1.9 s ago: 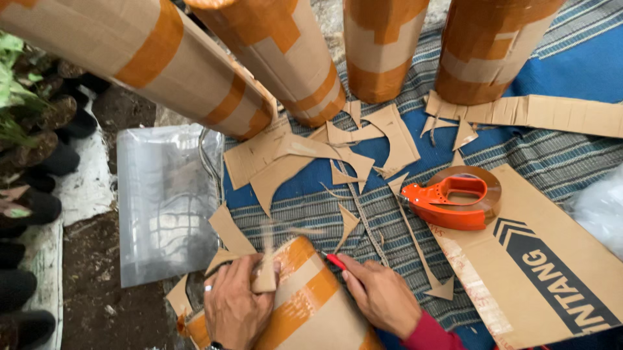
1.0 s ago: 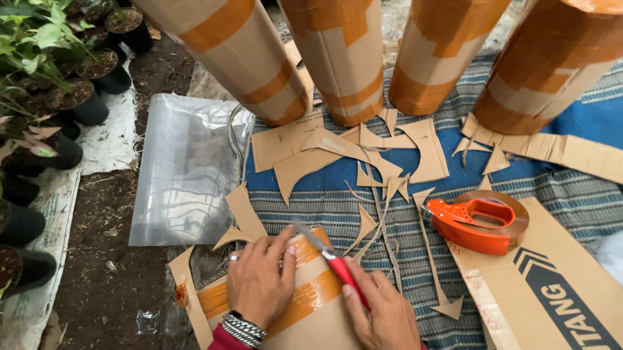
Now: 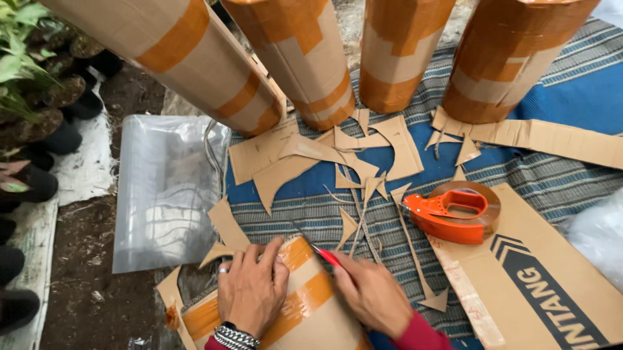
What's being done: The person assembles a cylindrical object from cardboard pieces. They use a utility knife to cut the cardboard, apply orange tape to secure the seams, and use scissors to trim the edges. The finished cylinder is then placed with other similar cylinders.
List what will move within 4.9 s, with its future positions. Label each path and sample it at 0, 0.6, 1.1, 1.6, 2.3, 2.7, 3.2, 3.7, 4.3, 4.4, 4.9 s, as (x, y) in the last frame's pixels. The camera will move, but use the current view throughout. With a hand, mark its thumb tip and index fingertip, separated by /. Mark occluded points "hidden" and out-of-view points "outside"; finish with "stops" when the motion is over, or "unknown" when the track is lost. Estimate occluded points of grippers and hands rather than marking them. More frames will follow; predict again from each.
short oval cardboard cylinder with orange tape: (297, 306) (284, 317) (304, 296) (297, 305) (309, 303) (315, 303) (317, 302) (317, 305) (321, 304) (320, 301) (325, 299)
red utility knife: (327, 257) (352, 290) (380, 230) (327, 269) (326, 266) (339, 270) (332, 249) (349, 263) (352, 251) (353, 249) (346, 242)
long cardboard offcut with flared ends: hidden (302, 263) (318, 214) (309, 220) (324, 217) (330, 215) (327, 214) (332, 223) stops
left hand: (279, 260)/(277, 236) (307, 293)/(295, 275) (241, 253)/(252, 238) (257, 251)/(264, 232) (281, 246)/(283, 233) (288, 247)/(286, 231) (288, 246)/(288, 230) (312, 251)/(301, 233) (307, 247)/(299, 228) (306, 247)/(300, 226) (302, 252)/(300, 228)
right hand: (339, 269)/(334, 250) (348, 299)/(336, 286) (372, 266)/(363, 245) (340, 295)/(350, 261) (337, 294)/(335, 258) (348, 293)/(341, 256) (349, 278)/(348, 245) (355, 301)/(334, 248) (352, 279)/(338, 231) (362, 286)/(346, 236) (360, 275)/(349, 234)

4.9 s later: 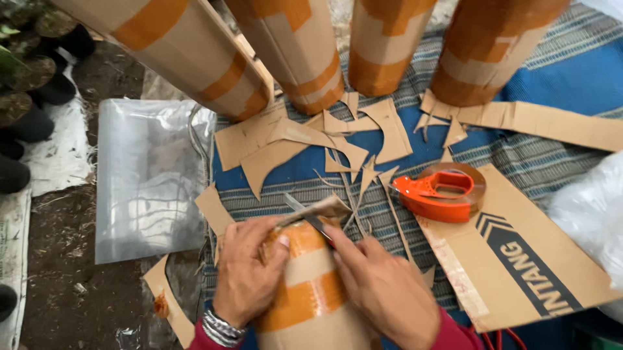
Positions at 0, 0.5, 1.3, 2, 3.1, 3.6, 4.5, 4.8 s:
short oval cardboard cylinder with orange tape: (307, 290) (289, 293) (297, 292) (296, 293) (303, 292) stops
red utility knife: (326, 233) (306, 256) (310, 257) (307, 249) (323, 247) (333, 242) (349, 255) (337, 240)
long cardboard offcut with flared ends: (310, 211) (295, 223) (300, 227) (298, 227) (295, 227) (295, 223) (290, 234) (289, 230)
left hand: (283, 245)/(280, 221) (277, 246)/(261, 233) (272, 243)/(267, 235) (272, 242)/(268, 236) (269, 239)/(262, 232) (268, 238)/(262, 232) (282, 246)/(264, 234) (277, 246)/(261, 235)
right hand: (341, 265)/(329, 225) (318, 286)/(303, 244) (321, 282)/(311, 248) (321, 274)/(313, 244) (333, 266)/(326, 239) (345, 265)/(337, 239) (354, 267)/(348, 240) (344, 254)/(340, 232)

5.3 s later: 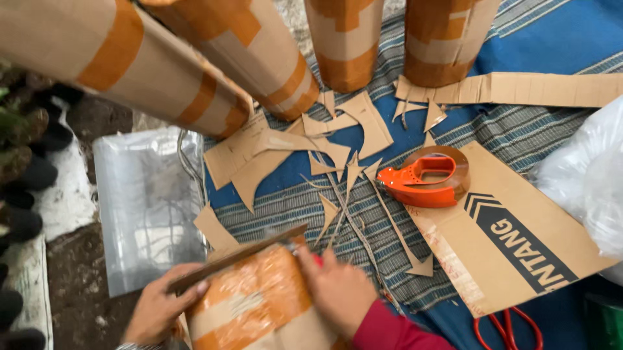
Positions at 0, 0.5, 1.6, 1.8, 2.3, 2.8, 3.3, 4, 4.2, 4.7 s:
short oval cardboard cylinder with orange tape: (255, 306) (261, 311) (281, 305) (278, 303) (282, 302) (234, 334) (250, 335) (256, 294) (264, 263) (245, 283)
red utility knife: (311, 258) (287, 264) (302, 247) (312, 245) (336, 232) (365, 274) (344, 264) (349, 286) (351, 294) (351, 294)
long cardboard offcut with flared ends: (238, 257) (232, 267) (239, 271) (234, 272) (234, 265) (82, 225) (207, 210) stops
left hand: (206, 281)/(205, 268) (256, 259)/(245, 250) (265, 253)/(251, 253) (264, 253)/(251, 251) (264, 252)/(252, 246) (60, 222)/(65, 232) (167, 292)/(179, 297) outside/(105, 315) outside/(81, 331) (131, 348)/(141, 319)
right hand: (316, 275)/(306, 246) (304, 295)/(286, 254) (317, 272)/(312, 251) (306, 261)/(302, 243) (348, 252)/(344, 233) (377, 289)/(376, 261) (342, 278)/(341, 258) (342, 279)/(320, 233) (349, 235)/(337, 215) (299, 239)/(300, 229)

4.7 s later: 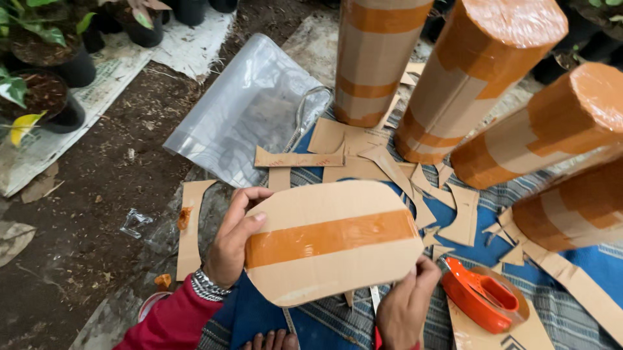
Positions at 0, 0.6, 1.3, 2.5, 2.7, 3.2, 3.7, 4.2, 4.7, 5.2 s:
short oval cardboard cylinder with orange tape: (331, 248) (326, 261) (322, 264) (326, 266) (326, 269) (332, 272) (345, 269) (321, 255) stops
orange tape dispenser with tape roll: (483, 297) (483, 297) (483, 297) (483, 297) (483, 297) (483, 297) (498, 294) (549, 295) (529, 283) (433, 307)
left hand: (252, 215)/(267, 201) (282, 222)/(299, 201) (281, 259)/(278, 213) (347, 312)/(376, 285) (352, 315)/(379, 288) (353, 321)/(379, 291) (338, 251)/(350, 238) (409, 306)/(425, 255) (385, 312)/(393, 295) (277, 234)/(286, 238)
right hand: (414, 261)/(411, 253) (397, 275)/(400, 238) (392, 311)/(397, 248) (389, 311)/(397, 264) (389, 313)/(395, 265) (440, 286)/(447, 266) (460, 296)/(490, 270) (507, 347)/(527, 259) (513, 336)/(478, 255) (401, 314)/(405, 262)

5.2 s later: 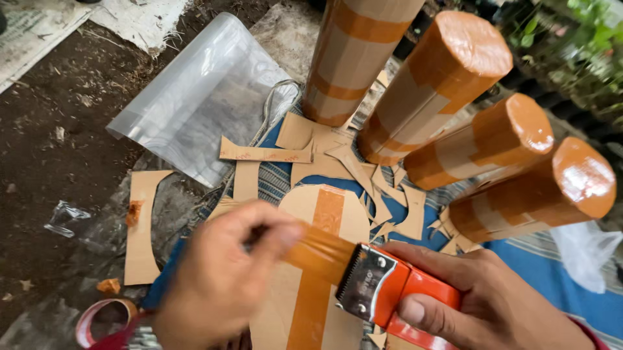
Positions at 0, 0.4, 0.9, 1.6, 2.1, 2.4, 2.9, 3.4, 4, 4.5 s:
short oval cardboard cylinder with orange tape: (311, 272) (311, 272) (311, 272) (311, 272) (324, 238) (322, 241) (313, 248) (316, 259) (311, 260) (297, 260)
orange tape dispenser with tape roll: (404, 297) (426, 302) (403, 284) (417, 271) (405, 286) (396, 294) (390, 290) (383, 287) (397, 281) (396, 290)
left hand: (297, 232)/(299, 236) (198, 221)/(200, 230) (216, 242)/(216, 250) (304, 209)/(307, 195) (402, 247)/(382, 246) (396, 275)/(378, 242) (375, 268)/(378, 230) (379, 278)/(380, 234) (384, 268)/(394, 216) (274, 217)/(279, 188)
right hand: (402, 304)/(392, 257) (418, 300)/(414, 279) (401, 281)/(376, 263) (414, 267)/(373, 250) (409, 289)/(368, 267) (399, 294)/(366, 274) (385, 287)/(361, 271) (361, 286)/(377, 288) (368, 263)/(376, 261) (408, 244)/(390, 213)

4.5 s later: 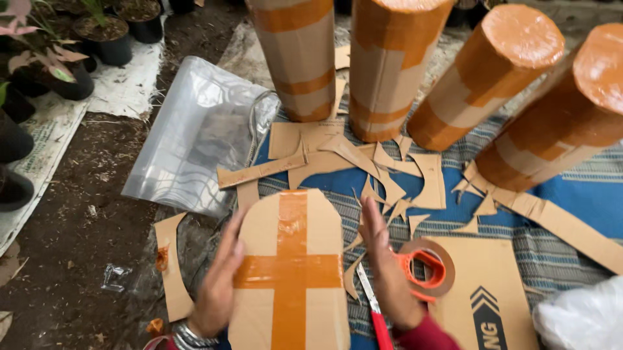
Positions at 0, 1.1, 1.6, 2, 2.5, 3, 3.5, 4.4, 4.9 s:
short oval cardboard cylinder with orange tape: (289, 272) (301, 272) (243, 258) (219, 245) (232, 275) (260, 267) (263, 272) (263, 266) (259, 265)
red-handled scissors: hidden hidden hidden hidden hidden (369, 285) (355, 271) (366, 259) (358, 255)
left hand: (240, 243)/(246, 212) (325, 308)/(287, 242) (268, 304)/(266, 219) (189, 215)/(165, 184) (224, 288)/(220, 240) (300, 290)/(267, 240) (297, 290)/(276, 240) (297, 272)/(279, 223) (300, 267)/(272, 217)
right hand: (381, 230)/(367, 200) (372, 317)/(386, 295) (350, 315)/(362, 288) (380, 267)/(393, 247) (396, 279)/(411, 262) (350, 290)/(373, 270) (352, 261)/(365, 252) (372, 249)/(387, 255) (360, 264)/(373, 243)

